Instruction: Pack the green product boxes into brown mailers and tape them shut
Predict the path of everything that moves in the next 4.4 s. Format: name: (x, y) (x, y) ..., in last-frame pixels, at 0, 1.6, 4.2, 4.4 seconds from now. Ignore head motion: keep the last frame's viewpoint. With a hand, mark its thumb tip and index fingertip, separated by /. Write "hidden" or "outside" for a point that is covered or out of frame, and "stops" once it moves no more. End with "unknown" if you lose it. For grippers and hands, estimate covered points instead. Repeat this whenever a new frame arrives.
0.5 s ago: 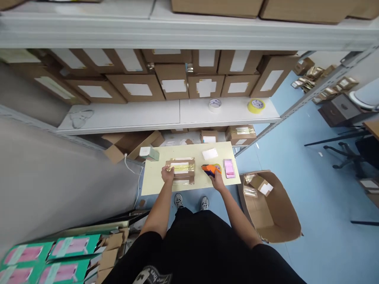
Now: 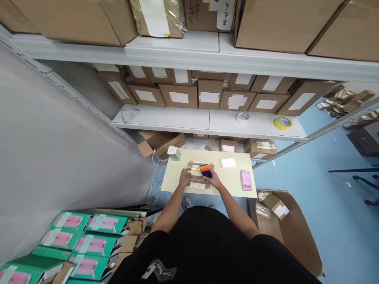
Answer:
orange and blue tape dispenser: (206, 171) (200, 175) (202, 171) (217, 171)
right hand: (203, 177)/(205, 172) (199, 181)/(200, 173) (199, 172)/(206, 168) (212, 173)/(220, 170)

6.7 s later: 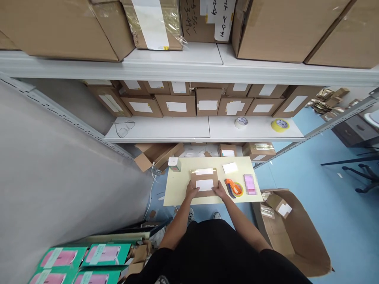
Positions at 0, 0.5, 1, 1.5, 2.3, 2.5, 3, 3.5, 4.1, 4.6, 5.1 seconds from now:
brown cardboard mailer box: (204, 182) (204, 171) (204, 172) (203, 172) (204, 183) (204, 183) (207, 196) (189, 234) outside outside outside
left hand: (201, 187)/(193, 179) (199, 181)/(192, 174) (199, 177)/(200, 177) (198, 185)/(194, 175) (198, 194)/(196, 193) (198, 194)/(196, 193) (202, 212)/(203, 211) (193, 251)/(193, 249) outside outside outside

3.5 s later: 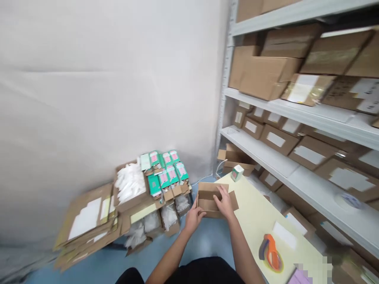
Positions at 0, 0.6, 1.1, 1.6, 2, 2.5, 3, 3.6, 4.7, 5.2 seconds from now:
brown cardboard mailer box: (212, 200) (116, 232) (117, 224) (119, 218) (112, 222) (103, 236) (150, 211) (238, 203) (243, 187) (243, 187)
green product box: (237, 173) (237, 173) (237, 173) (237, 173) (237, 173) (237, 173) (237, 173) (237, 173) (236, 169) (234, 161)
white packet: hidden hidden hidden hidden (113, 186) (86, 234) (142, 218) (239, 203) (244, 165) (244, 165)
left hand: (203, 213)/(204, 213) (113, 253)/(114, 251) (109, 244)/(110, 242) (111, 240)/(111, 237) (105, 242)/(105, 240) (107, 252)/(108, 250) (147, 228)/(148, 226) (223, 208)/(224, 208) (231, 167)/(236, 158) (231, 161)/(234, 155)
right hand: (215, 195)/(215, 185) (128, 213)/(129, 201) (122, 196)/(121, 187) (129, 188)/(128, 189) (120, 186)/(118, 186) (106, 239)/(103, 228) (161, 213)/(160, 200) (249, 208)/(253, 198) (234, 169)/(238, 165) (240, 167)/(244, 166)

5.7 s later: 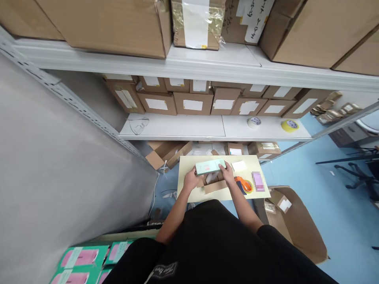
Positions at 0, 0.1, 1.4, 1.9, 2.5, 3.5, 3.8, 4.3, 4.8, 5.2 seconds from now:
brown cardboard mailer box: (214, 181) (214, 181) (218, 177) (216, 177) (217, 201) outside outside outside outside outside
green product box: (210, 166) (214, 171) (216, 175) (216, 177) (214, 204) outside outside outside outside outside
right hand: (219, 164)/(220, 159) (222, 168)/(223, 163) (232, 180)/(232, 173) (239, 181)/(238, 171) (228, 196)/(223, 186) outside outside outside outside outside

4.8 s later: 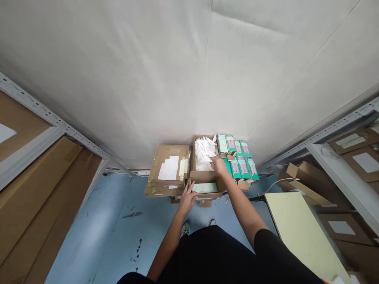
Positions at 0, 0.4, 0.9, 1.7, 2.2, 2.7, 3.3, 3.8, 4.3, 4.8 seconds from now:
brown cardboard mailer box: (205, 185) (209, 187) (255, 201) (341, 249) (335, 231) (319, 228) (319, 225) (321, 229) (313, 227) (318, 238)
orange and blue tape dispenser: outside outside outside outside outside outside outside outside (317, 278) (307, 275)
green product box: (205, 188) (210, 191) (256, 205) (354, 257) (346, 232) (350, 224) (350, 224) (350, 224) hidden hidden
white packet: (212, 160) (214, 183) (254, 197) (333, 245) (327, 231) (319, 229) hidden hidden hidden hidden
left hand: (195, 195)/(198, 197) (200, 197)/(203, 198) (236, 205)/(237, 207) (306, 234)/(307, 237) (304, 219)/(304, 220) (303, 214)/(305, 211) (304, 219)/(303, 218) (306, 217)/(325, 215) (304, 219)/(306, 216) (306, 228)/(311, 225)
right hand: (211, 162)/(209, 158) (220, 191)/(220, 177) (275, 212)/(279, 199) (358, 278)/(371, 274) (350, 261)/(360, 260) (331, 257)/(342, 265) (311, 234)/(321, 239) (316, 244)/(321, 254) (326, 275)/(336, 283) (315, 272)/(319, 279)

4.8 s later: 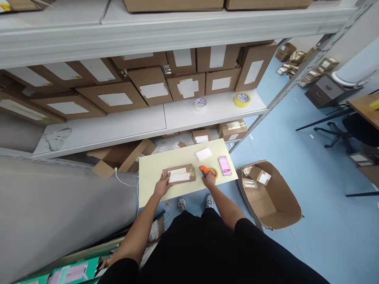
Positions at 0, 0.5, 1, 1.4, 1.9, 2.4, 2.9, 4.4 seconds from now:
orange and blue tape dispenser: (207, 172) (203, 169) (183, 170) (187, 176) (188, 179) (186, 180) (181, 180) (191, 173)
left hand: (173, 183)/(171, 172) (173, 184)/(172, 172) (175, 184)/(172, 172) (171, 174)/(173, 171) (179, 181)/(181, 179) (178, 182)/(178, 182) (169, 180)/(170, 182) (138, 174)/(143, 175)
right hand: (203, 177)/(206, 172) (201, 174)/(203, 167) (176, 176)/(178, 171) (179, 188)/(180, 179) (181, 192)/(182, 182) (181, 193)/(182, 186) (175, 190)/(173, 186) (181, 178)/(186, 176)

